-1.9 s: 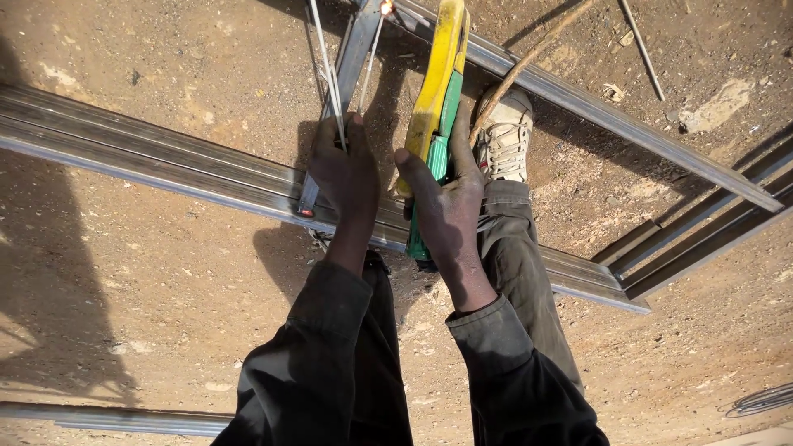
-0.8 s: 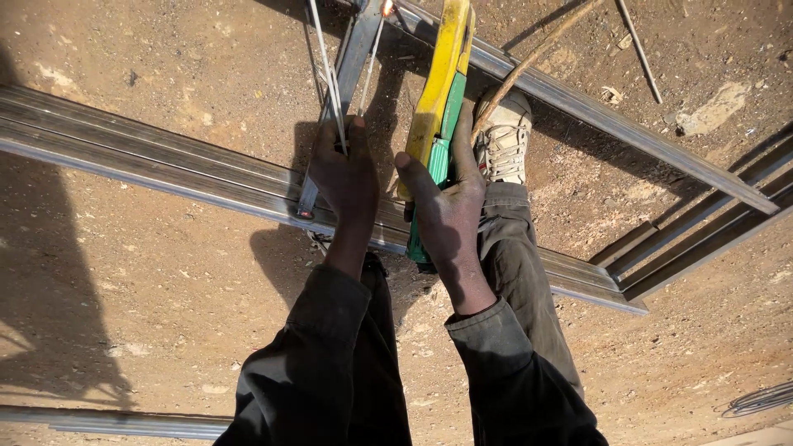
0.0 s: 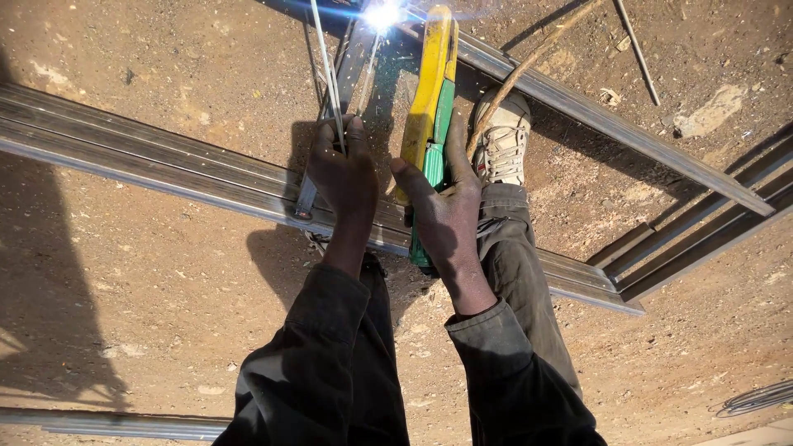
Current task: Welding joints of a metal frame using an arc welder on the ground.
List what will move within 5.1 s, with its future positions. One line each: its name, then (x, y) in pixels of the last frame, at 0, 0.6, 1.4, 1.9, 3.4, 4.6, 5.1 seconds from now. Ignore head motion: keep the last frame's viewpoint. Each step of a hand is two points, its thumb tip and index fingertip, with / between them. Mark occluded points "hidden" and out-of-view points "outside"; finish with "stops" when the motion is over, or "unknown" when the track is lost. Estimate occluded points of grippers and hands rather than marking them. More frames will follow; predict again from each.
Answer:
right hand: (393, 159)/(460, 103) (401, 156)/(472, 98) (394, 156)/(457, 104) (396, 142)/(463, 92) (390, 154)/(458, 97) (391, 145)/(458, 94) (388, 142)/(456, 91)

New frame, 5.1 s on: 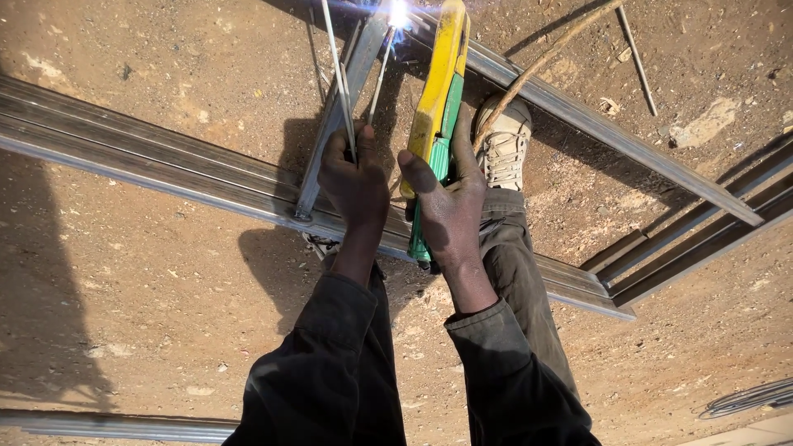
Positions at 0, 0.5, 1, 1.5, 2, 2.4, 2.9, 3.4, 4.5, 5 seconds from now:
yellow and green electrode holder: (437, 119) (440, 123) (437, 125) (445, 119) (437, 115) (458, 105) (707, 74) outside outside outside
bunch of thin welding rods: (346, 99) (346, 99) (346, 99) (347, 99) (344, 97) (342, 93) (333, 7) outside outside outside
left hand: (360, 127)/(362, 125) (362, 129)/(362, 125) (364, 129)/(362, 125) (364, 131)/(365, 127) (360, 127)/(361, 127) (358, 130)/(360, 127) (365, 54)/(372, 68) outside outside outside
right hand: (397, 151)/(464, 100) (397, 161)/(468, 105) (394, 159)/(459, 102) (405, 155)/(472, 101) (402, 150)/(468, 99) (411, 148)/(477, 93) (686, 117)/(672, 86) unknown

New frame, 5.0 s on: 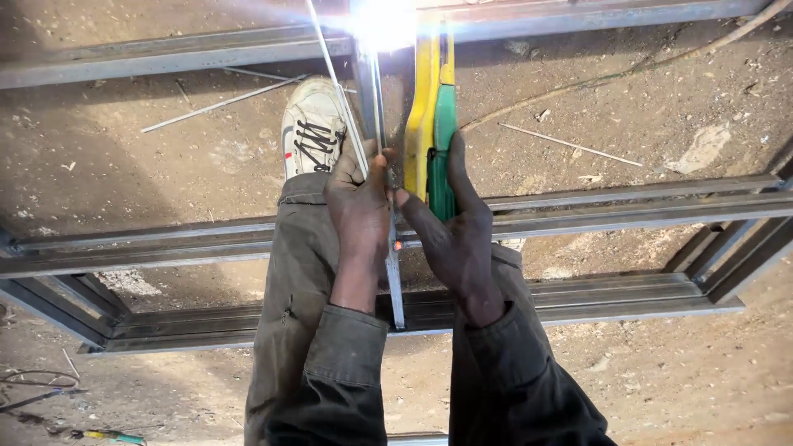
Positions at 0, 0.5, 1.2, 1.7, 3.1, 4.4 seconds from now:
bunch of thin welding rods: (351, 111) (353, 111) (350, 105) (348, 105) (349, 108) (365, 105)
left hand: (376, 154)/(375, 142) (382, 156)/(379, 142) (380, 154)/(375, 139) (382, 154)/(378, 138) (378, 155)/(378, 155) (399, 151)/(398, 148)

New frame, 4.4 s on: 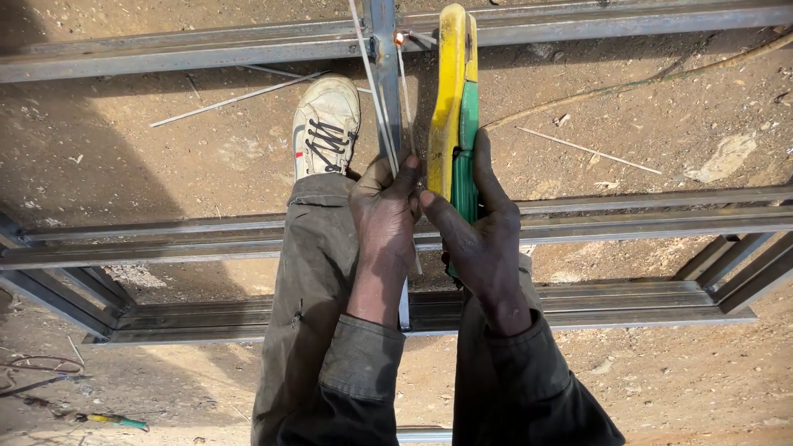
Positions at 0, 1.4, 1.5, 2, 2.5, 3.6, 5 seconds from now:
yellow and green electrode holder: (455, 130) (444, 134) (444, 132) (452, 127) (442, 136) stops
bunch of thin welding rods: (383, 109) (366, 110) (366, 109) (366, 109) (367, 109) (363, 109) (357, 111)
left hand: (416, 157)/(415, 155) (404, 154)/(412, 152) (403, 153)/(412, 152) (403, 154)/(410, 152) (412, 152)/(412, 148) (396, 160)/(395, 153) (382, 158)/(383, 150)
right hand: (425, 193)/(481, 130) (419, 196)/(472, 132) (420, 194)/(470, 131) (421, 196)/(477, 130) (415, 197)/(468, 131) stops

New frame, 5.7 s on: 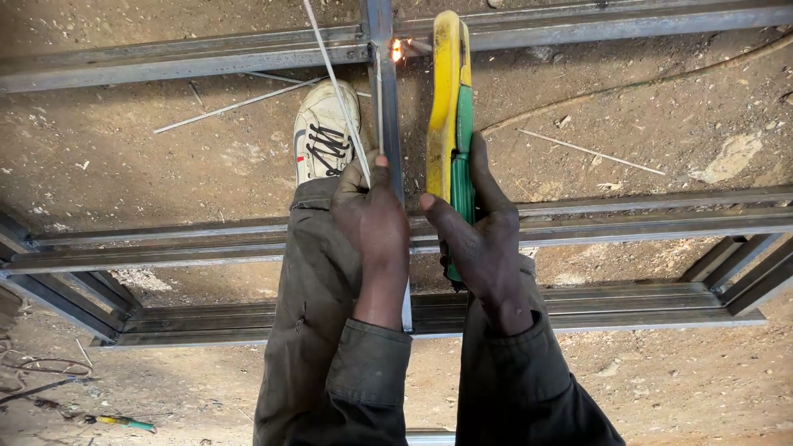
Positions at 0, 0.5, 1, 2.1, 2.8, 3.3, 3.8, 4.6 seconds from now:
yellow and green electrode holder: (451, 138) (437, 137) (433, 136) (440, 132) (435, 133) (435, 132) (442, 136) (433, 128)
left hand: (379, 161)/(381, 153) (381, 160)/(381, 153) (387, 162)/(381, 155) (386, 150)/(387, 145) (379, 149)/(394, 153) (379, 147)/(393, 151) (382, 147)/(392, 148) (386, 144)/(386, 141)

